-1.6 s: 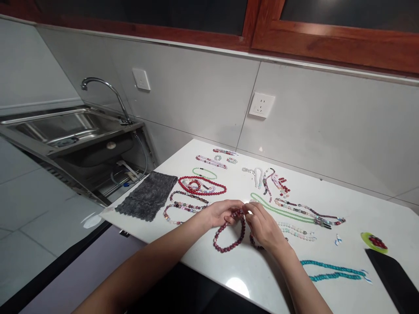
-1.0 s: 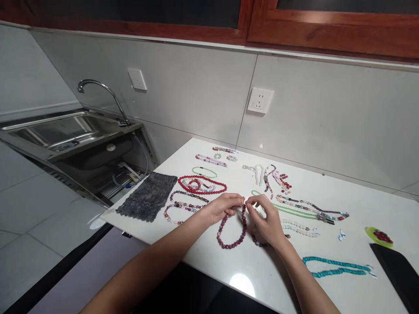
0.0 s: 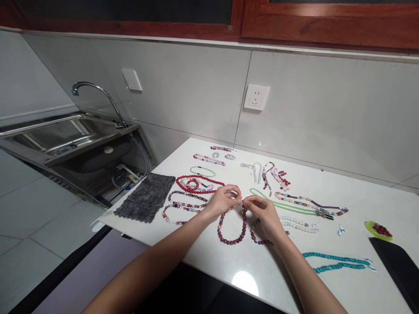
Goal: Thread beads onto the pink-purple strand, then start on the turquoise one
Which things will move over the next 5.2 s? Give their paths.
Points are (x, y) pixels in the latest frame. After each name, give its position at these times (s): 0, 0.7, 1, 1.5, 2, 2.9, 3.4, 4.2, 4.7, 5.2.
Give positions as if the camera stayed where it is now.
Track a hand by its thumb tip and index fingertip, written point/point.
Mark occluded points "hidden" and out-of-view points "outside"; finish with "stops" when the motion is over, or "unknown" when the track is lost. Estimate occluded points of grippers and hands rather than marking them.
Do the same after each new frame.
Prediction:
left hand: (243, 201)/(240, 199) (246, 197)/(244, 198) (247, 199)/(245, 199) (246, 201)/(244, 201) (246, 202)/(243, 202) (246, 206)/(244, 208) (248, 210)/(245, 212) (250, 215)/(247, 215) (242, 194)/(243, 196) (241, 199)/(243, 195)
right hand: (246, 201)/(244, 203) (250, 200)/(243, 201) (249, 200)/(244, 203) (250, 200)/(249, 205) (251, 197)/(251, 205) (253, 202)/(253, 204) (252, 200)/(254, 203) (255, 199)/(257, 202) (253, 197)/(252, 201) (261, 193)/(251, 196)

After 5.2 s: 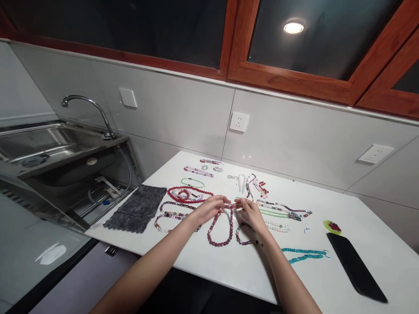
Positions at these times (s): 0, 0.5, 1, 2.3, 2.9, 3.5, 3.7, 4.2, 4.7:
left hand: (227, 204)/(229, 202) (229, 208)/(229, 202) (227, 199)/(229, 200) (230, 206)/(230, 202) (233, 206)/(233, 204) (233, 205)/(232, 208) (232, 206)/(231, 209) (228, 211)/(228, 214) (229, 216)/(227, 219)
right hand: (243, 199)/(236, 202) (235, 211)/(236, 209) (233, 209)/(231, 207) (235, 207)/(234, 203) (237, 205)/(234, 205) (236, 205)/(234, 208) (236, 208)/(235, 210) (239, 215)/(229, 215) (232, 214)/(226, 216)

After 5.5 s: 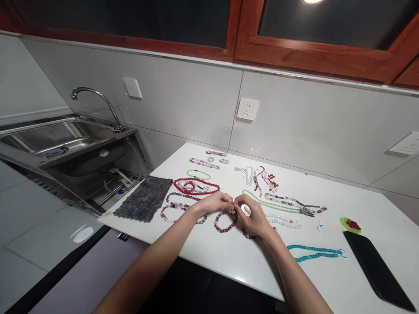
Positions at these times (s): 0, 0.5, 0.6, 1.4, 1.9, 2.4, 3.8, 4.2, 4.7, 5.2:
left hand: (235, 210)/(234, 212) (234, 207)/(233, 209) (235, 206)/(233, 208) (233, 203)/(233, 203) (232, 201)/(232, 202) (233, 203)/(233, 204) (234, 207)/(233, 211) (234, 211)/(233, 213) (233, 204)/(235, 208) (233, 203)/(236, 204)
right hand: (238, 206)/(235, 209) (237, 203)/(239, 201) (237, 202)/(240, 200) (242, 197)/(240, 196) (236, 203)/(231, 204) (238, 202)/(235, 206) (241, 205)/(238, 204) (241, 207)/(240, 209) (241, 205)/(243, 206) (239, 201)/(249, 205)

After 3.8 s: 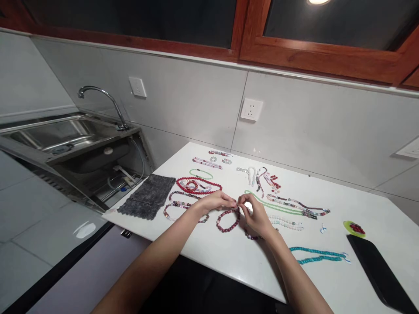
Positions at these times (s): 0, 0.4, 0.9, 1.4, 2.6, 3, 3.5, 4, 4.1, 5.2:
left hand: (237, 207)/(236, 211) (237, 211)/(235, 213) (235, 204)/(237, 208) (236, 203)/(238, 204) (239, 199)/(238, 202) (238, 199)/(236, 203) (239, 205)/(240, 207) (240, 208)/(239, 209) (240, 208)/(239, 209) (237, 200)/(238, 201)
right hand: (243, 205)/(241, 204) (243, 207)/(242, 209) (243, 205)/(246, 206) (241, 201)/(251, 205) (248, 199)/(253, 205) (247, 197)/(253, 205) (242, 203)/(240, 202) (242, 204)/(239, 207) (243, 204)/(239, 207) (241, 201)/(240, 203)

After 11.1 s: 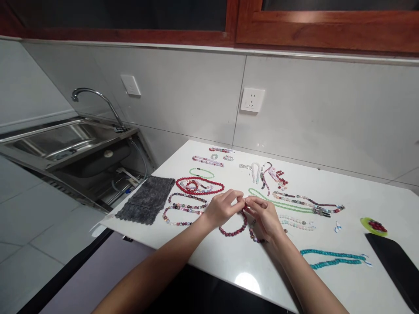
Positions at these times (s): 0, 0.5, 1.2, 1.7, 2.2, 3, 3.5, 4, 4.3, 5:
right hand: (249, 200)/(245, 203) (248, 199)/(244, 204) (248, 199)/(245, 204) (248, 199)/(245, 205) (249, 199)/(247, 204) (249, 204)/(249, 211) (249, 206)/(248, 212) (251, 203)/(251, 211) (250, 203)/(252, 211) (252, 205)/(254, 211)

